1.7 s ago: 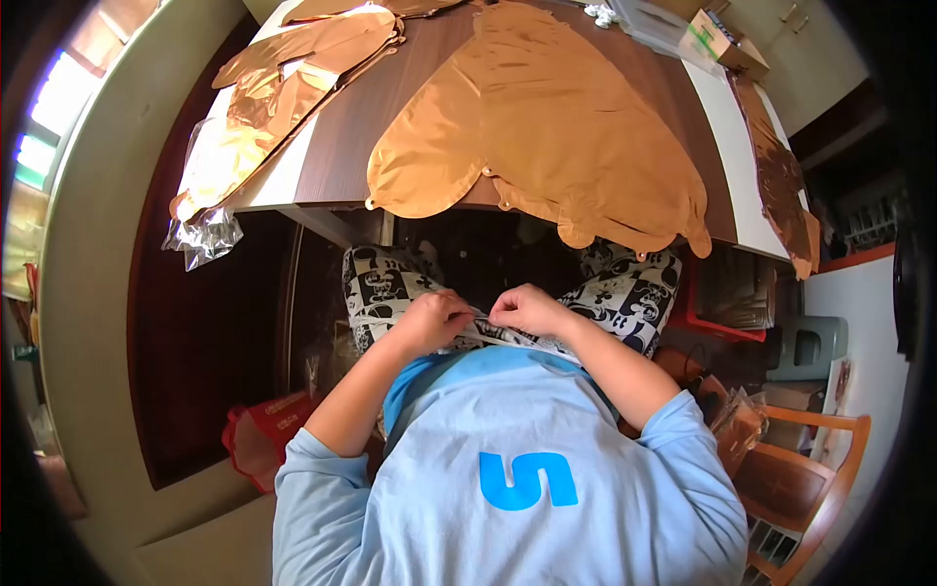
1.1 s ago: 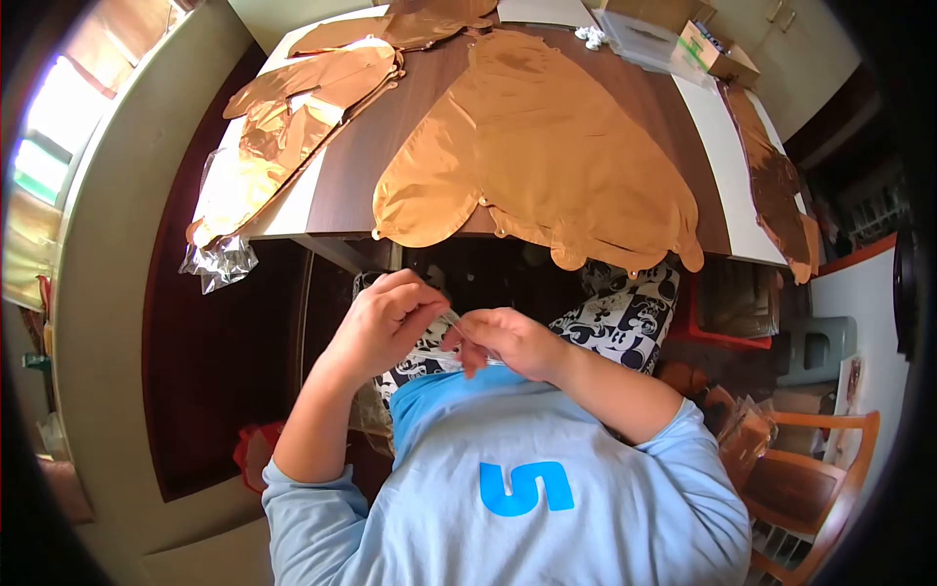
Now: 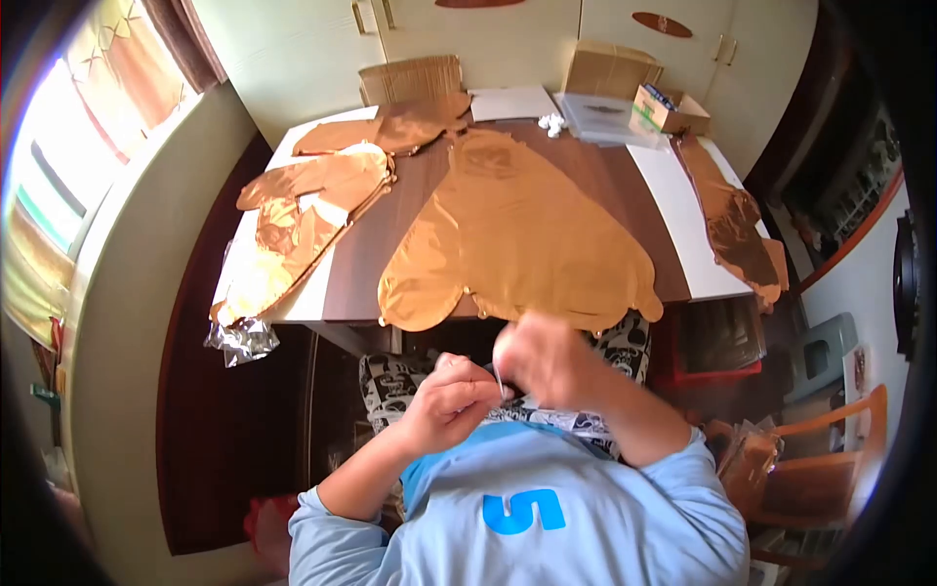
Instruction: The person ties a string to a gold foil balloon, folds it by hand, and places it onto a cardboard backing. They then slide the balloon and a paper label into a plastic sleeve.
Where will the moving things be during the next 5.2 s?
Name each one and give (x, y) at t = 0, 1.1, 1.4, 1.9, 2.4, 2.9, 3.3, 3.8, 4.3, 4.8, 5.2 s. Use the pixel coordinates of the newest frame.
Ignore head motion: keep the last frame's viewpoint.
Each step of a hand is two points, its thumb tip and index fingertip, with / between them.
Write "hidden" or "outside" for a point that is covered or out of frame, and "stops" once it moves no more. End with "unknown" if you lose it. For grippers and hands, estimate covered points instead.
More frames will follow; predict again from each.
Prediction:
white ribbon string: (499, 384) (492, 384) (517, 393) (517, 380) (517, 380) (520, 392) (489, 369) (487, 363) (476, 352) (483, 377) (495, 363)
left hand: (493, 405)/(498, 400) (472, 389)/(486, 385) (499, 423)/(523, 419) (504, 401)/(506, 402) (504, 410)/(518, 404) (509, 413)/(522, 417) (473, 367)/(486, 358) (469, 362)/(487, 349) (473, 355)/(481, 343) (486, 383)/(494, 372) (494, 372)/(504, 365)
right hand: (497, 377)/(506, 374) (491, 420)/(496, 414) (516, 365)/(515, 362) (522, 370)/(524, 371) (521, 347)/(530, 348) (511, 378)/(519, 375) (498, 431)/(506, 426) (499, 439)/(504, 434) (489, 441)/(498, 437) (496, 393)/(505, 391) (493, 401)/(504, 396)

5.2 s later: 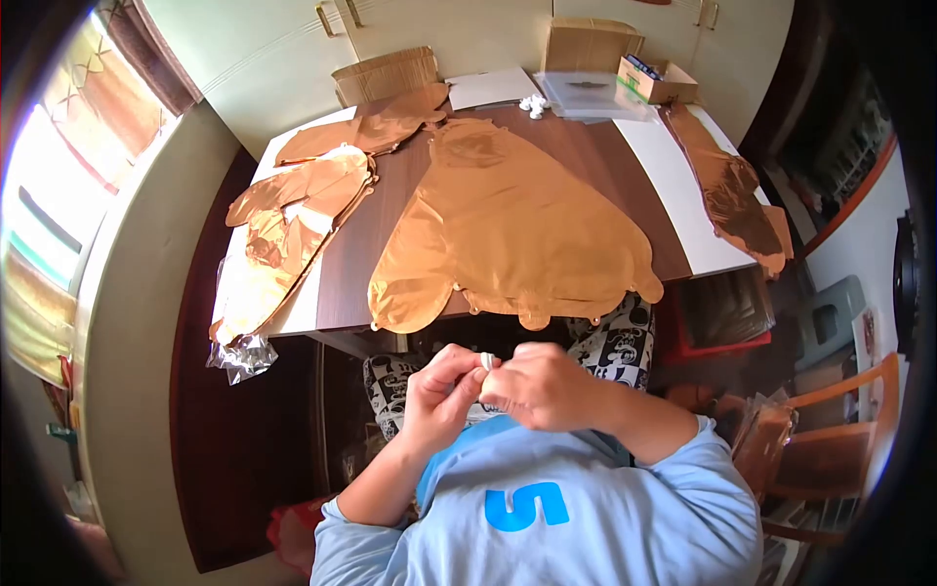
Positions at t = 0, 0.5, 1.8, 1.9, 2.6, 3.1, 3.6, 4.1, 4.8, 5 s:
white ribbon string: (486, 362) (495, 368) hidden hidden (548, 125) (535, 117) stops
white ribbon string: hidden hidden hidden hidden hidden hidden (478, 414) (481, 407) (445, 382) (454, 396)
left hand: (485, 372)/(495, 364) (487, 385)/(499, 371) (514, 394)/(518, 388) (518, 370)/(524, 369) (462, 362)/(480, 362) (456, 390)/(463, 385) (470, 422)/(471, 409) (473, 405)/(474, 399) (436, 390)/(437, 386) (436, 406)/(443, 412)
right hand: (485, 402)/(498, 396) (494, 380)/(498, 395) (532, 389)/(525, 376) (535, 376)/(528, 364) (549, 122)/(555, 124) (568, 182)/(571, 183) (500, 419)/(504, 414) (490, 420)/(491, 416) (453, 384)/(442, 384) (461, 398)/(462, 393)

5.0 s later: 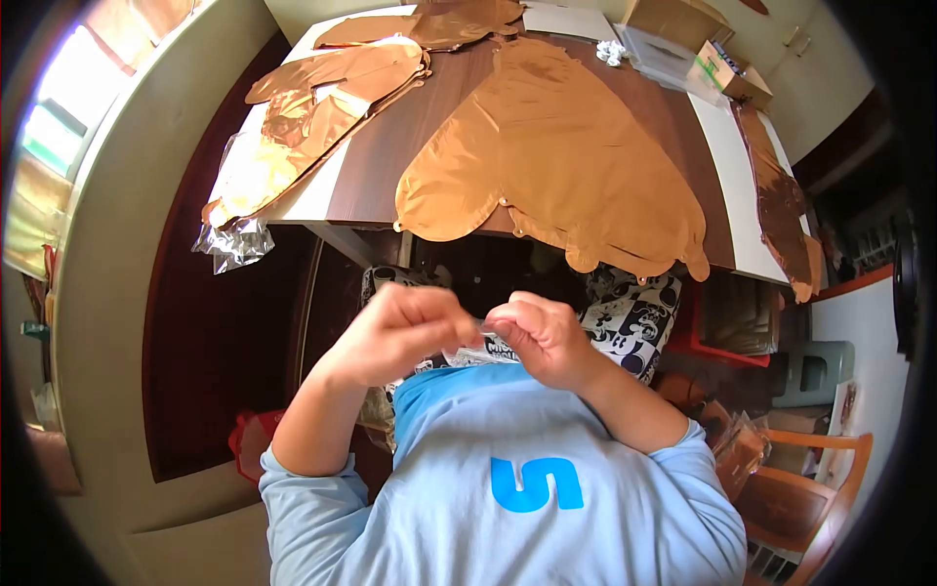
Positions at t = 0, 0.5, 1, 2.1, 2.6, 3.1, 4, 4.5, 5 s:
white ribbon string: (485, 327) (492, 330) (481, 268) hidden hidden hidden (520, 239) (521, 226) (524, 231)
left hand: (464, 335)/(470, 344) (468, 282)/(488, 266) (464, 271)/(477, 258) (519, 311)/(534, 318) (527, 312)/(550, 309) (528, 303)/(559, 298) (489, 257)/(520, 243) (501, 240)/(522, 226) (516, 248)/(533, 234)
right hand: (490, 331)/(491, 325) (511, 408)/(508, 403) (504, 375)/(529, 371) (541, 340)/(554, 331) (552, 331)/(564, 329) (547, 340)/(551, 328) (535, 328)/(548, 324) (535, 343)/(542, 341) (534, 324)/(552, 320)

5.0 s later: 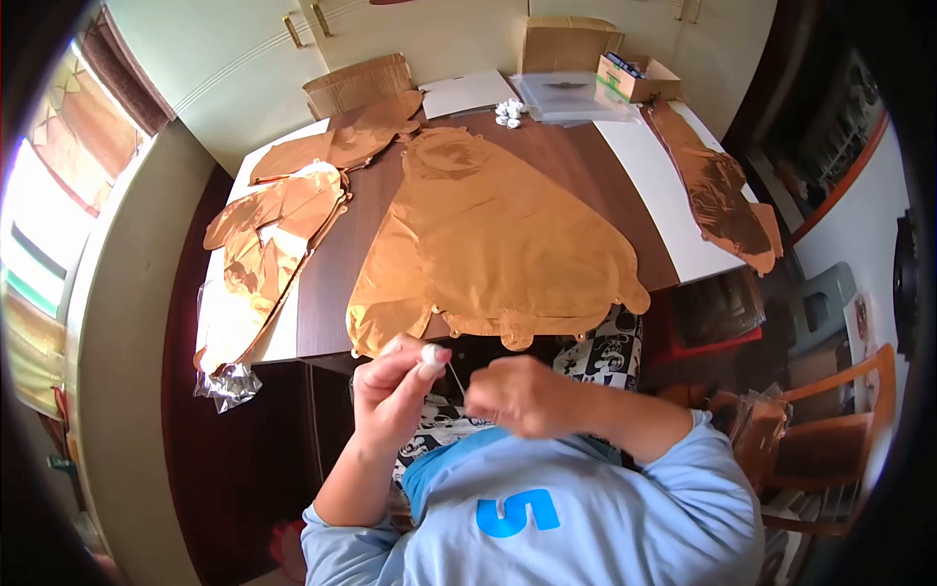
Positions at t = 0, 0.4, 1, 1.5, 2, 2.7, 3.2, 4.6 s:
white ribbon string: (432, 356) (470, 363) (487, 371) (500, 375) (514, 380) (525, 124) stops
left hand: (435, 365)/(444, 352) (468, 375)/(476, 369) (483, 397)/(491, 380) (496, 401)/(500, 409) (479, 372)/(501, 371) (447, 391)/(460, 393) (423, 414)/(423, 406) (486, 409)/(488, 401)
right hand: (467, 420)/(483, 412) (466, 401)/(480, 395) (485, 385)/(518, 382) (509, 413)/(501, 396) (528, 394)/(529, 379) (533, 117)/(542, 123) (515, 427)/(519, 424) (500, 401)/(502, 397)

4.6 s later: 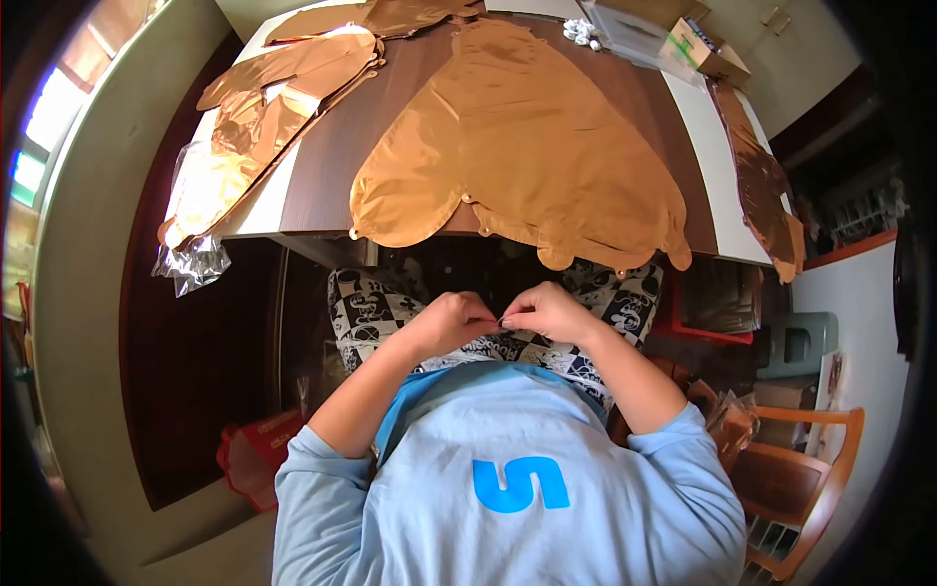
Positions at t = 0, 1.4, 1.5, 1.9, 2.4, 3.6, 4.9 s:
white ribbon string: (499, 322) (528, 352) (474, 306) (499, 294) (532, 278) (546, 343) (538, 330)
left hand: (490, 332)/(493, 324) (504, 375)/(512, 380) (457, 321)/(471, 313) (509, 361)/(522, 362) (469, 329)/(489, 324) (509, 362)/(535, 362) (516, 337)/(533, 334)
right hand: (508, 326)/(508, 323) (530, 347)/(529, 345) (504, 364)/(506, 359) (533, 356)/(548, 349) (583, 216)/(580, 234) (551, 326)/(552, 325) (527, 329)/(537, 324)

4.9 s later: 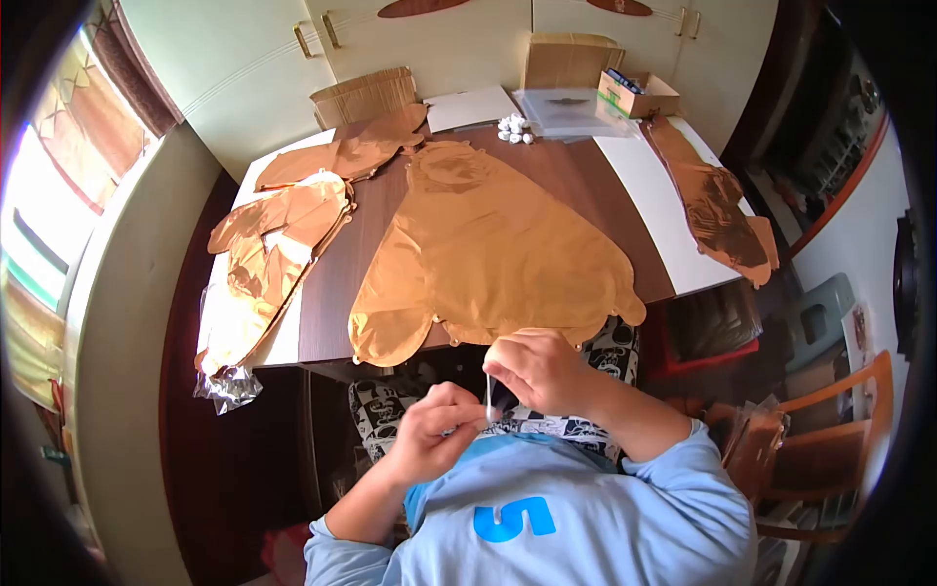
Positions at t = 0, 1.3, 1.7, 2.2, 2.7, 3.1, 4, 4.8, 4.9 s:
white ribbon string: (492, 412) (478, 402) (476, 386) (479, 385) (476, 396) (475, 381) (488, 328) (507, 280) (525, 196)
left hand: (479, 419)/(490, 416) (470, 412)/(482, 406) (471, 400)/(478, 395) (491, 411)/(492, 407) (472, 404)/(480, 403) (468, 395)/(479, 382) (472, 345)/(491, 332) (471, 308)/(492, 304) (447, 288)/(456, 278)
right hand: (481, 413)/(488, 408) (478, 401)/(486, 395) (473, 426)/(486, 417) (483, 389)/(504, 386) (493, 400)/(492, 375) (481, 409)/(484, 399) (498, 343)/(496, 334) (510, 279)/(516, 278) (523, 190)/(526, 195)

